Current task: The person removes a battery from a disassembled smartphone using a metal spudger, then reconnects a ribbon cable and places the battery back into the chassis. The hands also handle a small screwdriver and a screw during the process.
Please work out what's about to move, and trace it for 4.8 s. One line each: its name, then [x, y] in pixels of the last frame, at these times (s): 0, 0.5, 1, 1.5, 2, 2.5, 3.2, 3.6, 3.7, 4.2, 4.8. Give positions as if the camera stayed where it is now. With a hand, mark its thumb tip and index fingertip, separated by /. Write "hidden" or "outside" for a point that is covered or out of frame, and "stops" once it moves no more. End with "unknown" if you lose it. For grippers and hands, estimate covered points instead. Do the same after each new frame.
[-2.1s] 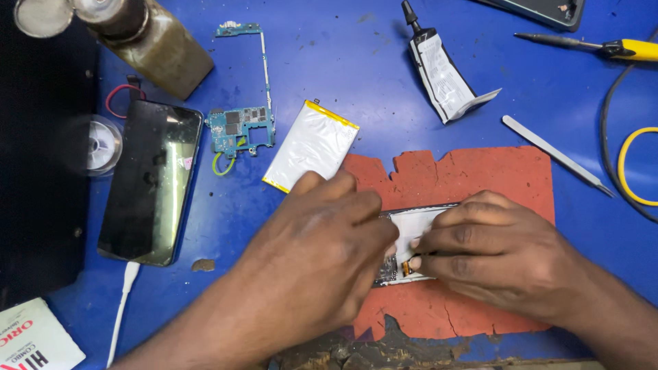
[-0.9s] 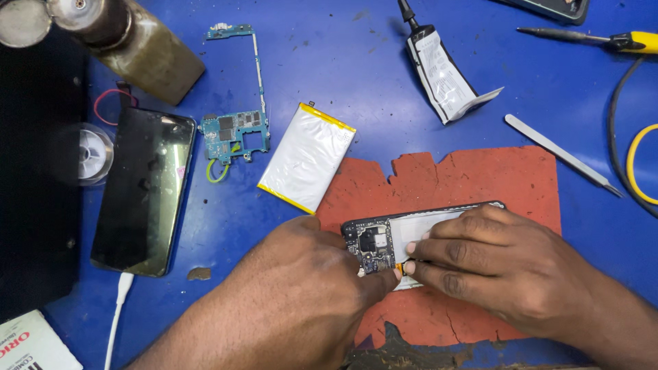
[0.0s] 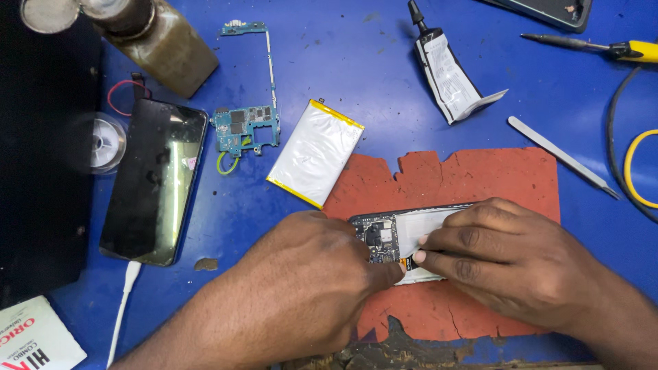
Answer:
black ribbon cable with orange connectors: [413, 261] [421, 258] [429, 255] [437, 252] [431, 255] [441, 251] [440, 244] [429, 246] stops
left hand: [353, 305]/[387, 273] [342, 306]/[385, 283] [336, 273]/[348, 266] [344, 274]/[344, 273] [347, 274]/[343, 272] [348, 298]/[363, 283] [348, 306]/[396, 268] [354, 298]/[386, 277] [353, 300]/[384, 278] [363, 295]/[395, 275] [356, 300]/[393, 268]
right hand: [442, 278]/[427, 256] [432, 289]/[410, 269] [417, 289]/[399, 266] [434, 304]/[410, 276] [437, 309]/[409, 281] [492, 251]/[467, 230] [481, 284]/[451, 244] [447, 296]/[423, 268] [442, 299]/[421, 271] [453, 303]/[419, 267] [446, 291]/[423, 265]

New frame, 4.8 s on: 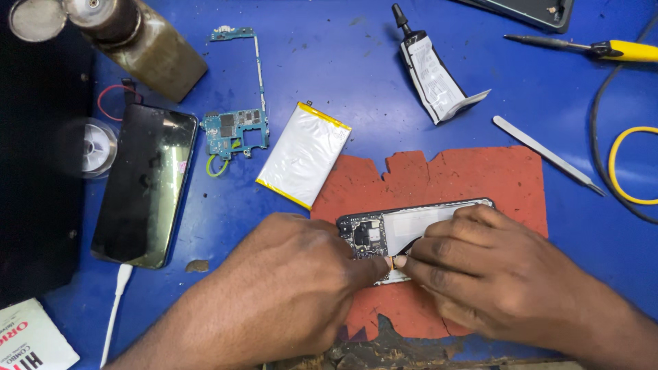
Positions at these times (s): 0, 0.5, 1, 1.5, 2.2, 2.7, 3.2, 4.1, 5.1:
black ribbon cable with orange connectors: [412, 245] [413, 248] [434, 246] [438, 229] [435, 230] [473, 245] hidden hidden hidden
silver metal tweezers: [548, 154] [548, 154] [548, 154] [548, 154] [548, 154] [554, 156] outside [569, 350] [562, 348]
left hand: [342, 297]/[378, 266] [380, 273]/[380, 271] [407, 262]/[406, 250] [421, 234]/[421, 227] [421, 233]/[420, 226] [443, 260]/[452, 242] [488, 279]/[500, 265] [531, 279]/[556, 243] [509, 248]/[536, 243]
right hand: [430, 287]/[406, 262] [432, 273]/[426, 246] [439, 271]/[443, 229] [451, 241]/[459, 199] [448, 242]/[467, 210] [569, 180]/[568, 134] [653, 258]/outside [552, 315]/[584, 302] [553, 319]/[584, 304]

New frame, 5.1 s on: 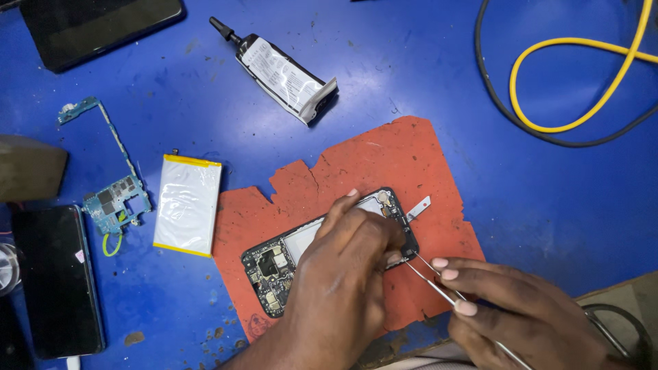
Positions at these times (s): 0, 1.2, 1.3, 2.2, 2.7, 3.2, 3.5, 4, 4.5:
silver metal tweezers: [480, 327] [484, 329] [478, 329] [468, 327] [465, 329] [460, 324] [456, 325] [456, 325] [463, 324]
left hand: [380, 253]/[394, 246] [372, 297]/[387, 252] [373, 294]/[387, 249] [373, 292]/[387, 252] [373, 291]/[386, 251] [365, 291]/[387, 244] stops
right hand: [454, 306]/[456, 297] [457, 309]/[462, 297] [450, 306]/[456, 296] [441, 302]/[449, 294] [446, 300]/[448, 294] [433, 303]/[438, 288] [433, 299]/[433, 289] [429, 295]/[426, 286] [436, 299]/[430, 283]

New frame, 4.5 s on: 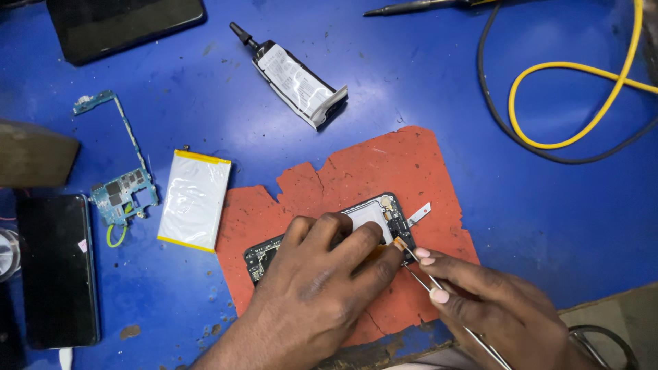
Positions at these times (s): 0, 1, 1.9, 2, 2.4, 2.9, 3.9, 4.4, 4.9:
black ribbon cable with orange connectors: [397, 244] [398, 241] [397, 243] [398, 242] [397, 241] [395, 243] [380, 250] stops
silver metal tweezers: [463, 322] [466, 320] [464, 325] [463, 327] [461, 326] [467, 327] [465, 165] [456, 164] [456, 164]
small flat metal pry blade: [419, 214] [419, 214] [419, 214] [419, 214] [419, 214] [419, 214] [419, 214] [415, 218] [422, 230]
left hand: [368, 285]/[394, 247] [385, 300]/[399, 246] [378, 295]/[397, 247] [378, 293]/[397, 246] [403, 321]/[398, 247] [380, 294]/[397, 249] [361, 285]/[382, 257] stops
right hand: [436, 300]/[432, 283] [438, 291]/[451, 292] [442, 302]/[441, 286] [442, 302]/[441, 287] [444, 302]/[440, 286] [454, 302]/[460, 288] [484, 192]/[474, 156] [423, 237]/[413, 216] [435, 262]/[431, 238]

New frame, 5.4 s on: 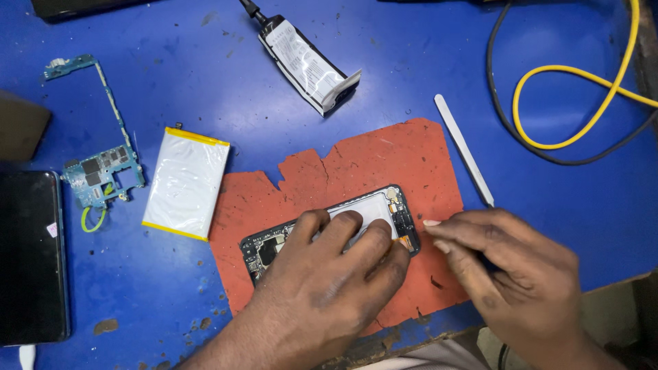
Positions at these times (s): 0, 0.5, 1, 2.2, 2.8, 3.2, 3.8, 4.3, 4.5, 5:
small flat metal pry blade: [431, 235] [414, 247] [413, 246] [413, 245] [419, 249] [416, 248] [413, 247] [412, 246] [414, 249] [417, 251]
left hand: [376, 290]/[396, 249] [383, 288]/[398, 244] [382, 286]/[396, 244] [383, 291]/[395, 249] [383, 292]/[398, 246] [383, 288]/[398, 245] [382, 291]/[398, 249] [384, 303]/[401, 245] [385, 292]/[400, 248] [388, 281]/[403, 242]
right hand: [444, 242]/[439, 223] [425, 249]/[433, 229] [423, 252]/[430, 235] [422, 254]/[430, 239] [429, 258]/[435, 241] [424, 257]/[437, 249] [420, 262]/[427, 242] [425, 257]/[427, 246] [428, 258]/[436, 250] [430, 259]/[441, 253]

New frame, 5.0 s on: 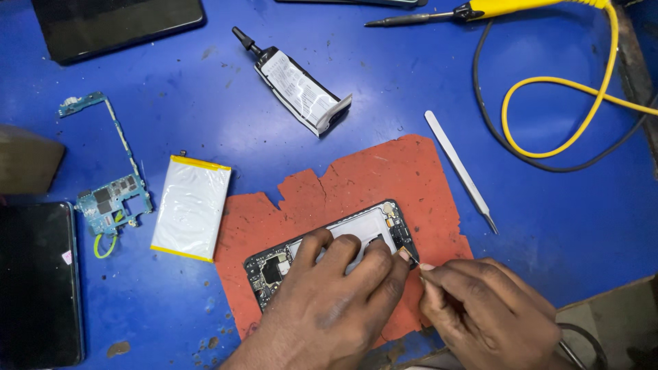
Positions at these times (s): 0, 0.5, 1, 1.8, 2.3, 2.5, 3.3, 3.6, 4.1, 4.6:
small flat metal pry blade: [416, 263] [414, 262] [411, 260] [413, 259] [414, 249] [415, 250] [416, 254] stops
right hand: [427, 271]/[436, 265] [422, 269]/[434, 266] [420, 266]/[429, 261] [423, 270]/[430, 259] [426, 264]/[430, 241] [427, 257]/[431, 243] [428, 257]/[434, 248] [431, 263]/[438, 252] [431, 268]/[435, 253] [428, 268]/[433, 256]

